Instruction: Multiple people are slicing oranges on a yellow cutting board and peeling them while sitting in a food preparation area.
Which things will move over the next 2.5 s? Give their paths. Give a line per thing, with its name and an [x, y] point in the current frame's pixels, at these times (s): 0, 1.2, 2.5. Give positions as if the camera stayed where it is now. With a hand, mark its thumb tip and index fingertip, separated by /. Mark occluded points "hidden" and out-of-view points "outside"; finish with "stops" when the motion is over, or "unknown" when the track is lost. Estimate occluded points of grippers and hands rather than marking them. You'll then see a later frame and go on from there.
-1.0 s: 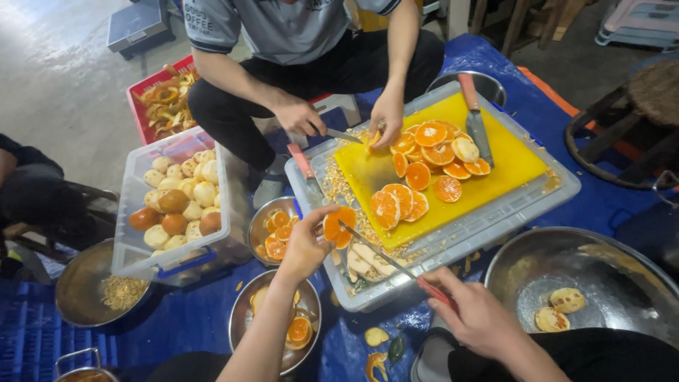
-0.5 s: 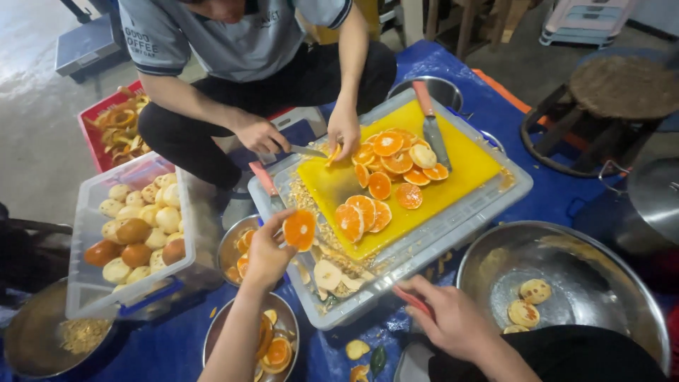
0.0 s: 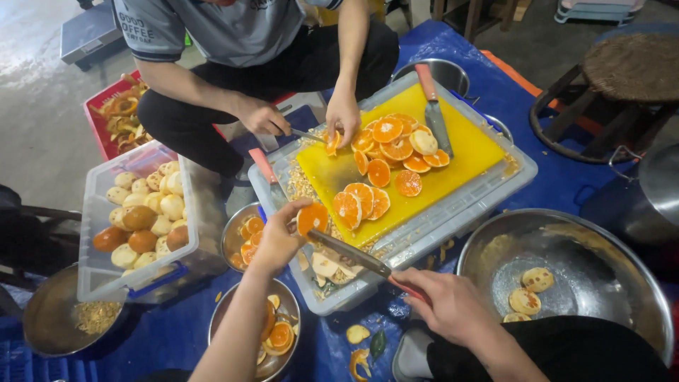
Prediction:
knife with red handle: [369, 263] [370, 278] [379, 274]
round orange slice: [312, 220] [378, 174] [377, 180]
left hand: [303, 240]/[314, 204] [350, 185]/[377, 172] [353, 217]/[367, 212]
right hand: [407, 300]/[395, 276] [411, 312]/[392, 288] [417, 310]/[402, 281]

